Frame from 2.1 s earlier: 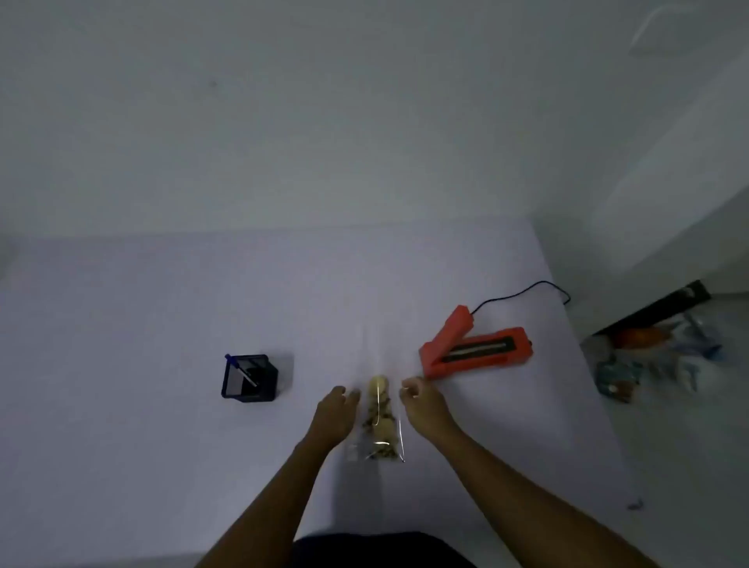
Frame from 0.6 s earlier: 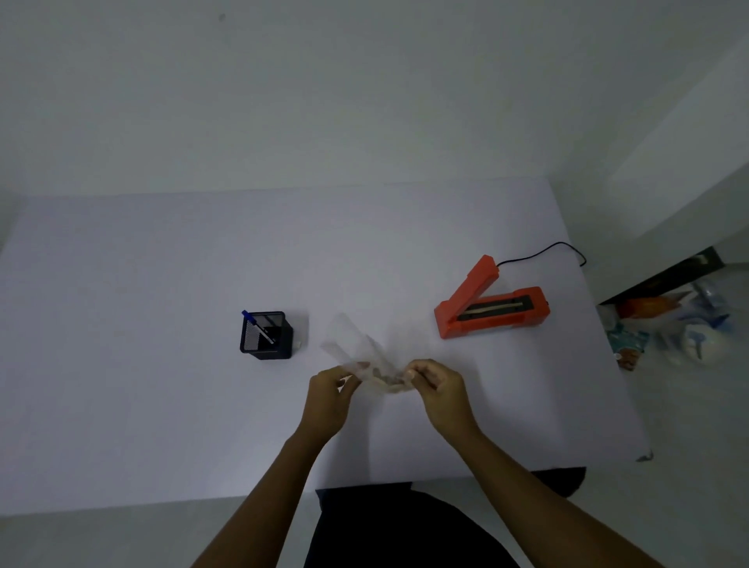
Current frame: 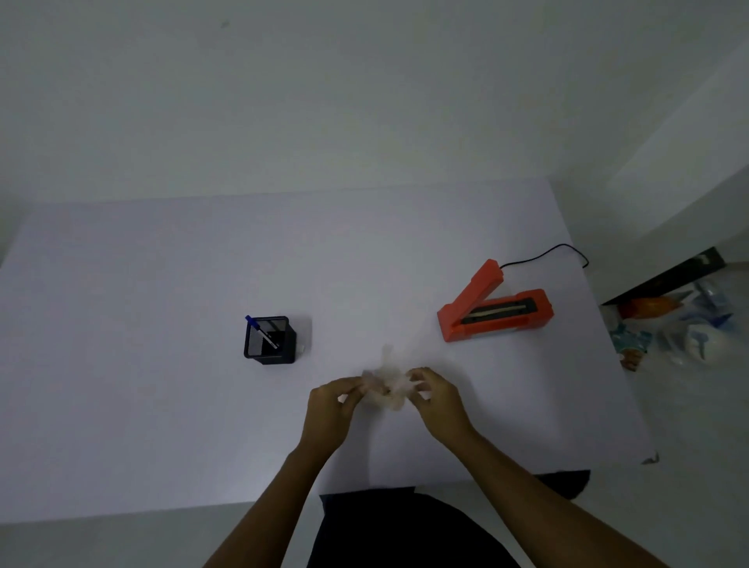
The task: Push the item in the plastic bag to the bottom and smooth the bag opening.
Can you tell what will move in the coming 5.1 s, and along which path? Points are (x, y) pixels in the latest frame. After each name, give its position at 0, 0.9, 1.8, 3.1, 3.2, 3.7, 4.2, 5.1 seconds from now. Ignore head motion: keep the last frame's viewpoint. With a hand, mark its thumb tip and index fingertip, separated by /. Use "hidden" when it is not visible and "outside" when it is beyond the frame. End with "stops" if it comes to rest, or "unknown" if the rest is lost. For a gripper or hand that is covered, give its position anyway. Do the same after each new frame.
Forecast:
clear plastic bag with dried pieces: (386, 384) (383, 375) (377, 393) (386, 386) (386, 387) (380, 404) (373, 410) (371, 407)
left hand: (364, 389)/(372, 382) (355, 389)/(363, 392) (355, 404)/(356, 408) (414, 446)/(392, 414) (421, 449)/(396, 411) (421, 478)/(400, 414) (399, 501)/(386, 437) (401, 504)/(384, 431)
right hand: (408, 394)/(404, 380) (399, 392)/(397, 392) (390, 409)/(397, 413) (423, 391)/(418, 408) (426, 390)/(420, 405) (403, 393)/(391, 404) (396, 381)/(381, 388) (384, 404)/(365, 413)

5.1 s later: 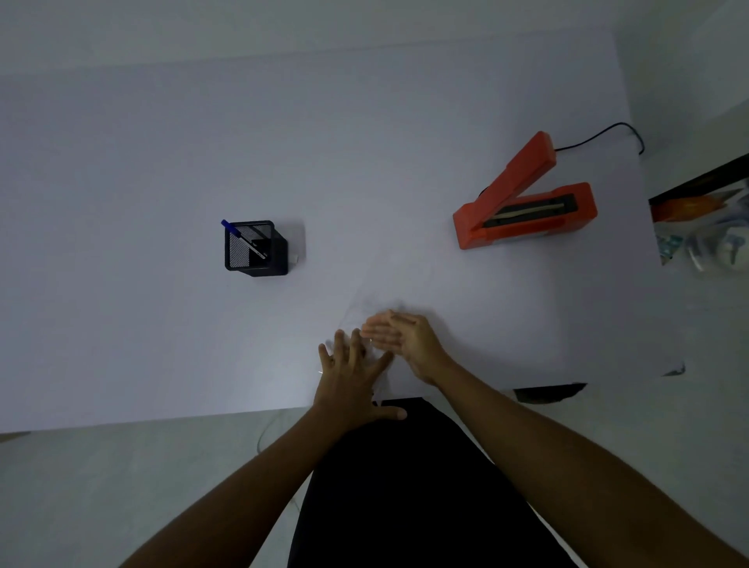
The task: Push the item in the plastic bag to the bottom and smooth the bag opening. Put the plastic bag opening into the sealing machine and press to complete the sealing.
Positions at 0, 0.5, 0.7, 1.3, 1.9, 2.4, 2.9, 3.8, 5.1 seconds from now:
clear plastic bag with dried pieces: (374, 319) (378, 315) (379, 312) (370, 323) (373, 318) (368, 322) (377, 309) (385, 314) (557, 273)
left hand: (407, 414)/(389, 343) (406, 411)/(387, 346) (403, 411)/(387, 346) (402, 414)/(386, 350) (401, 416)/(386, 350) (400, 417)/(386, 349) (401, 416)/(386, 349) (404, 396)/(389, 343) (527, 227)/(536, 240)
right hand: (389, 315)/(368, 324) (427, 249)/(408, 254) (439, 234)/(420, 237) (375, 278)/(356, 284) (386, 255)/(366, 262) (387, 287)/(366, 291) (408, 235)/(393, 240) (399, 285)/(405, 284) (583, 205)/(574, 211)

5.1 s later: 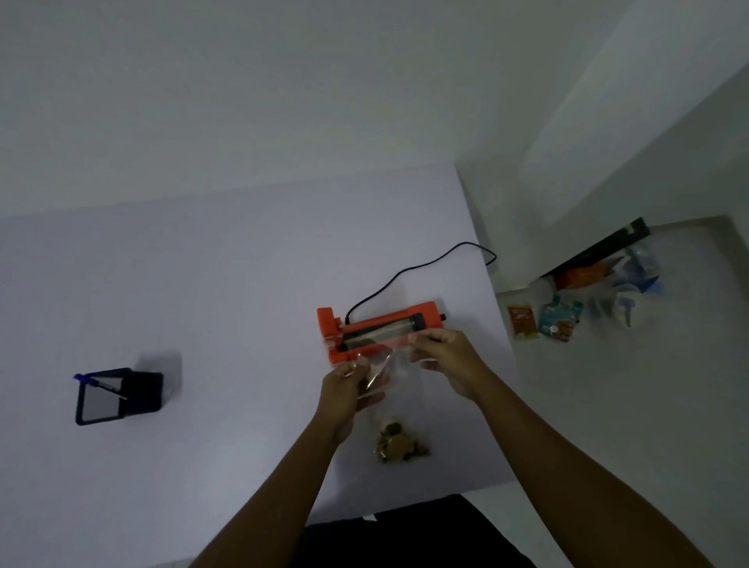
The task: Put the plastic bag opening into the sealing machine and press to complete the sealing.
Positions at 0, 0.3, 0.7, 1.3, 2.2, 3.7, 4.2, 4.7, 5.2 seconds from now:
left hand: (367, 361)/(377, 372) (364, 355)/(372, 359) (364, 361)/(370, 365) (364, 360)/(369, 367) (339, 349)/(335, 323) (387, 335)/(383, 327) (387, 333)/(381, 320) stops
right hand: (410, 340)/(408, 343) (408, 351)/(402, 358) (398, 365)/(396, 374) (396, 366)/(398, 378) (395, 365)/(398, 378) (396, 363)/(399, 376) (395, 364)/(397, 372) (396, 365)/(398, 370) (399, 360)/(402, 369)

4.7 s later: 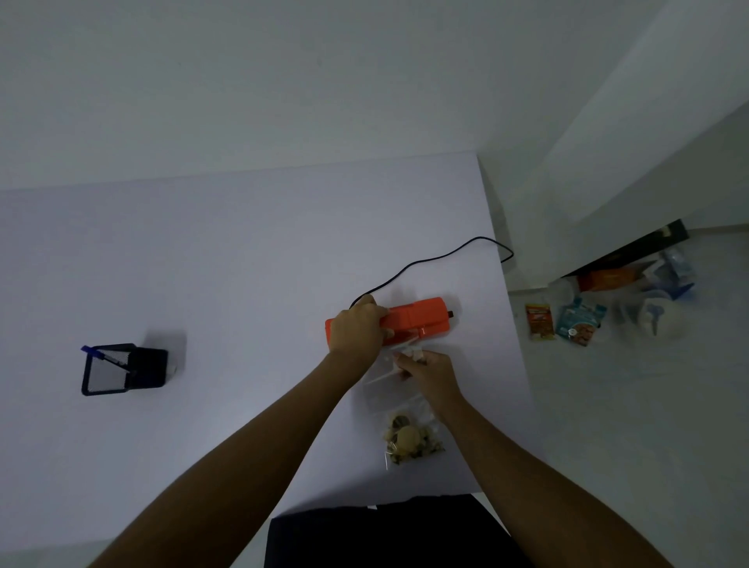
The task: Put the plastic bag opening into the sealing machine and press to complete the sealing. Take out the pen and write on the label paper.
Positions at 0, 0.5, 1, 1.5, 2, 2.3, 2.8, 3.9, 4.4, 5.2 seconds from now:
clear plastic bag with dried pieces: (399, 406) (403, 409) (402, 406) (399, 409) (380, 421) (305, 428) (75, 471) (110, 432) (206, 400) (147, 398)
left hand: (392, 325)/(386, 307) (390, 327)/(386, 311) (318, 342)/(322, 320) (316, 386)/(320, 375) (340, 372)/(350, 378) (270, 395)/(282, 398) (85, 420)/(103, 427) (90, 375)/(114, 380) (119, 366)/(128, 367) (83, 382)/(74, 398)
right hand: (398, 359)/(399, 365) (400, 355)/(403, 365) (411, 356)/(412, 366) (403, 362)/(403, 365) (384, 371)/(379, 371) (320, 389)/(315, 391) (134, 405)/(134, 413) (159, 455)/(163, 458) (227, 410)/(229, 416) (100, 373)/(96, 368)

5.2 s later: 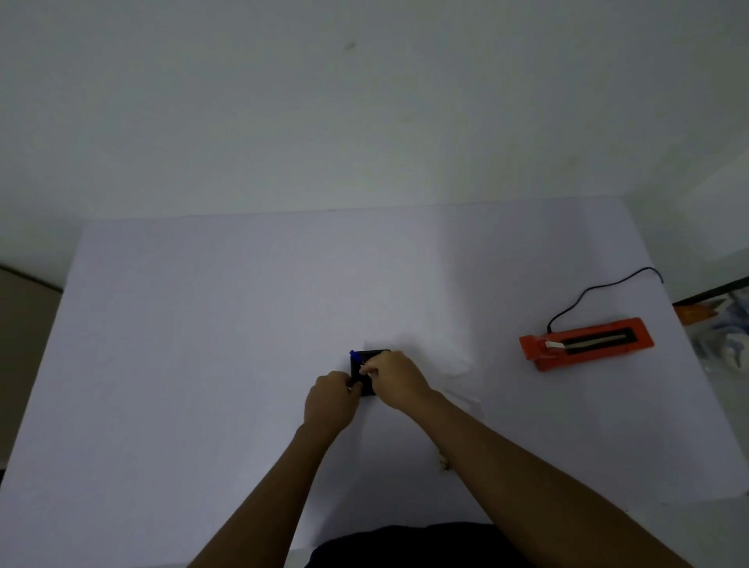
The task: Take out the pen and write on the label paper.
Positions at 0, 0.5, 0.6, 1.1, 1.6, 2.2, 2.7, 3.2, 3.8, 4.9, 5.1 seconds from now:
black mesh pen holder: (364, 372) (354, 366) (333, 365) (307, 375) stops
blue marker pen: (360, 363) (380, 349) (389, 348) (405, 371) (405, 372) (408, 392) (411, 407) (414, 405) (419, 402) (439, 384) (437, 382)
small blue pen cap: (352, 354) (396, 319) (416, 321) (367, 383) (338, 403) (309, 423) (316, 421) (324, 418) (335, 417) stops
small white label paper: hidden (384, 379) (384, 379) (384, 379) (384, 379) (384, 379) (384, 379) (384, 379) (384, 379) (379, 357) (382, 358)
left hand: (357, 382)/(351, 397) (331, 372)/(324, 392) (309, 375)/(304, 396) (286, 382)/(281, 399) (375, 394)/(368, 426) (309, 424)/(310, 434) (309, 423)/(310, 426) (318, 417)/(319, 424) (342, 418)/(332, 406) (390, 379)/(385, 380) (388, 384)/(387, 393)
right hand: (373, 374)/(361, 371) (394, 353)/(374, 339) (395, 353)/(389, 331) (395, 345)/(379, 379) (387, 357)/(389, 385) (399, 365)/(393, 402) (402, 381)/(391, 419) (404, 381)/(393, 416) (410, 378)/(397, 413) (434, 359)/(418, 388) (431, 359)/(415, 385)

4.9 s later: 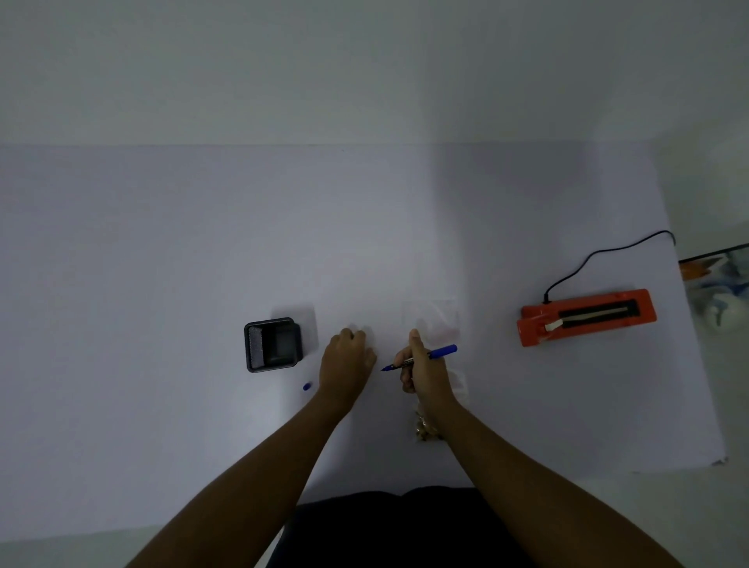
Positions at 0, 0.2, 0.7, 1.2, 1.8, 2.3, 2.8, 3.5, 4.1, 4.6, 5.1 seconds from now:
blue marker pen: (420, 358) (418, 356) (402, 349) (398, 334) (386, 350) (383, 354) (374, 353) stops
small white label paper: (355, 329) (357, 331) (376, 356) (378, 354) hidden hidden hidden hidden hidden hidden hidden
left hand: (367, 349)/(362, 349) (365, 354)/(364, 363) (378, 349)/(380, 353) (386, 347)/(380, 348) (361, 349)/(372, 362) (358, 350)/(363, 365) (350, 353)/(356, 365) stops
right hand: (416, 332)/(396, 364) (413, 332)/(393, 361) (388, 345)/(387, 338) (391, 337)/(389, 343) (368, 331)/(365, 324) (365, 339)/(362, 339) (359, 341)/(355, 347) (365, 348)/(366, 360) stops

